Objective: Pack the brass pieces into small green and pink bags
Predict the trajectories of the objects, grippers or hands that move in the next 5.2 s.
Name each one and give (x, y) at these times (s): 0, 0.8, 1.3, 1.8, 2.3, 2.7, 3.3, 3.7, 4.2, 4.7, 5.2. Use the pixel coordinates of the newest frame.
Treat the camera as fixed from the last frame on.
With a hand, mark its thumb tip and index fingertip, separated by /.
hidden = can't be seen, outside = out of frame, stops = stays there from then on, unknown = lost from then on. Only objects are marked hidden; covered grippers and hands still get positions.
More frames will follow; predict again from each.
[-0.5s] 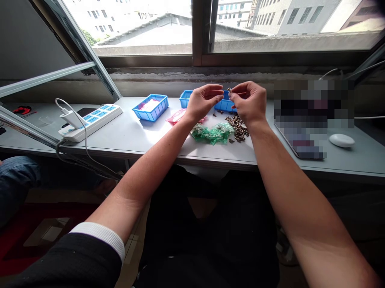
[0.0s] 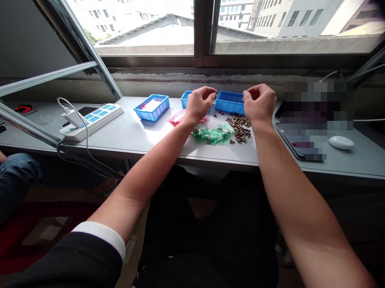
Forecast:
pile of small brass pieces: (240, 128) (240, 128) (240, 128) (239, 127) (233, 121) (229, 123) stops
left hand: (212, 96)/(218, 93) (211, 117)/(220, 112) (227, 117)/(227, 118) (230, 121)/(230, 121) (219, 112)/(226, 112) (226, 105)/(226, 100) (225, 107)/(225, 100) (224, 105)/(222, 97) (228, 98)/(226, 103) (226, 105)/(228, 103) (228, 102)/(227, 99)
right hand: (243, 93)/(241, 95) (234, 110)/(231, 108) (247, 111)/(251, 111) (236, 136)/(240, 131) (226, 116)/(225, 113) (225, 111)/(222, 101) (223, 112)/(218, 100) (221, 107)/(220, 102) (224, 102)/(229, 102) (227, 104)/(227, 105) (226, 106)/(227, 102)

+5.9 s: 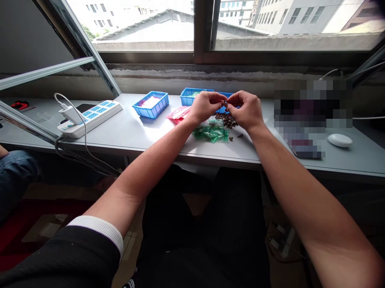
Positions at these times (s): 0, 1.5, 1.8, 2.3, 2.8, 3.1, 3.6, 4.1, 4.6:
small green plastic bag: hidden hidden hidden (218, 127) (229, 99) stops
left hand: (223, 107)/(228, 102) (217, 108)/(224, 105) (214, 107)/(219, 109) (214, 97)/(219, 101) (228, 93)/(227, 94) (224, 99)/(224, 89) (219, 99)/(225, 97) (227, 101)/(224, 91) (229, 101)/(224, 94)
right hand: (221, 103)/(227, 104) (236, 89)/(239, 91) (237, 91)/(241, 91) (211, 129)/(215, 122) (219, 107)/(228, 100) (227, 102)/(234, 96) (227, 99)/(230, 101) (220, 103)/(229, 99) (222, 103)/(229, 100)

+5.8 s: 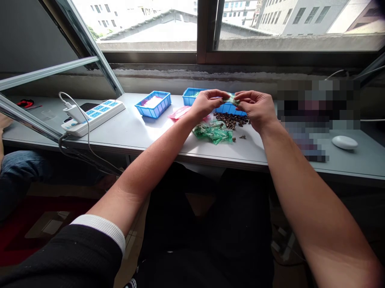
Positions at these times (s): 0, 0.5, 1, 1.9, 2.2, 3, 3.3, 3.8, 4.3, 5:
small green plastic bag: (233, 100) (231, 99) (230, 98) (205, 95) stops
small pink plastic bag: hidden hidden hidden hidden hidden hidden (193, 115) (207, 102) (225, 105) (237, 91)
left hand: (223, 102)/(228, 98) (230, 104)/(222, 96) (227, 104)/(224, 95) (208, 104)/(210, 97) (210, 107)/(207, 96) (202, 107)/(201, 104) (192, 105)/(190, 101) (208, 96)/(217, 93) (231, 95)/(228, 85) (227, 100)/(226, 94)
right hand: (229, 103)/(234, 100) (227, 103)/(238, 93) (227, 106)/(234, 97) (236, 102)/(236, 99) (235, 103)/(236, 101) (235, 104)/(234, 103) (234, 104)/(233, 103) (232, 100)/(234, 100) (228, 97)/(234, 96) (236, 95)/(244, 95)

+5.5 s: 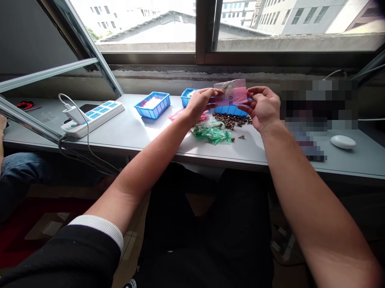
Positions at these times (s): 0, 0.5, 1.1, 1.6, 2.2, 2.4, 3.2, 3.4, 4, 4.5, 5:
small pink plastic bag: (230, 93) (228, 102) (232, 96) (231, 93) (229, 94) (228, 92) (216, 89) (177, 72) (157, 102) (152, 104) (152, 104)
left hand: (220, 95)/(223, 95) (223, 98)/(222, 86) (220, 99)/(221, 94) (221, 96)/(221, 95) (221, 99)/(218, 89) (219, 95)/(217, 92) (214, 91)/(213, 86) (178, 81)/(175, 60) (164, 105)/(163, 108) (216, 98)/(220, 97) (226, 101)/(228, 103)
right hand: (246, 91)/(248, 92) (225, 105)/(230, 102) (230, 99)/(235, 98) (229, 100)/(235, 97) (222, 98)/(235, 98) (224, 95)/(233, 94) (236, 94)/(232, 98) (236, 96)/(234, 99) (231, 106)/(226, 106) (223, 121)/(217, 121) (222, 100)/(226, 98)

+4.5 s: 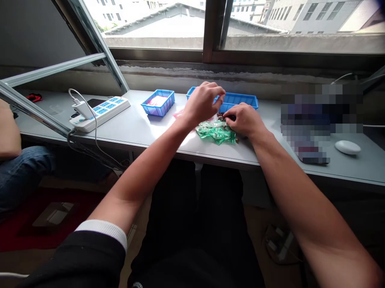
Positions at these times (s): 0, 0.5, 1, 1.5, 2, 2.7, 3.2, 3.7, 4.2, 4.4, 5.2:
left hand: (222, 98)/(226, 97) (232, 102)/(233, 104) (236, 99)/(233, 101) (232, 105)/(232, 100) (228, 107)/(231, 89) (234, 103)/(232, 101) (228, 106)/(231, 92) (235, 104)/(232, 102) (229, 109)/(232, 101) (231, 105)/(231, 93) (229, 109)/(229, 98)
right hand: (227, 120)/(221, 121) (228, 100)/(232, 98) (225, 102)/(230, 99) (226, 98)/(231, 100) (230, 103)/(229, 100) (231, 103)/(229, 101) (230, 107)/(228, 102) (230, 105)/(230, 104) (229, 106)/(232, 104) (227, 105)/(228, 100) (227, 106)/(227, 106)

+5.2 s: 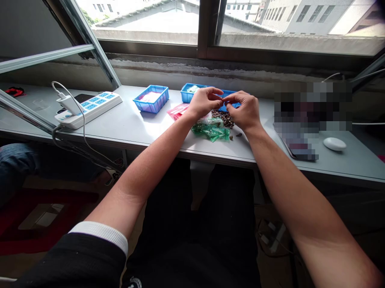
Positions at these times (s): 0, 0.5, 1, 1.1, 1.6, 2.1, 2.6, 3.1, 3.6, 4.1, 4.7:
small pink plastic bag: hidden hidden hidden hidden hidden hidden hidden (209, 106) (219, 98) (227, 91) (228, 92)
left hand: (223, 106)/(224, 95) (222, 106)/(225, 95) (215, 90)/(220, 86) (213, 89)/(219, 86) (202, 110)/(208, 107) (197, 105)/(207, 98) (197, 110)/(206, 103) (213, 99)/(226, 94) (217, 78)/(220, 74) (214, 96)/(220, 89) (211, 89)/(219, 88)
right hand: (221, 103)/(222, 104) (220, 102)/(226, 103) (238, 93)/(238, 92) (242, 94)/(240, 92) (238, 97)/(234, 96) (237, 98)/(233, 97) (236, 97)/(234, 96) (233, 93)/(232, 95) (222, 96)/(226, 97) (227, 94)/(234, 95) (236, 88)/(237, 93)

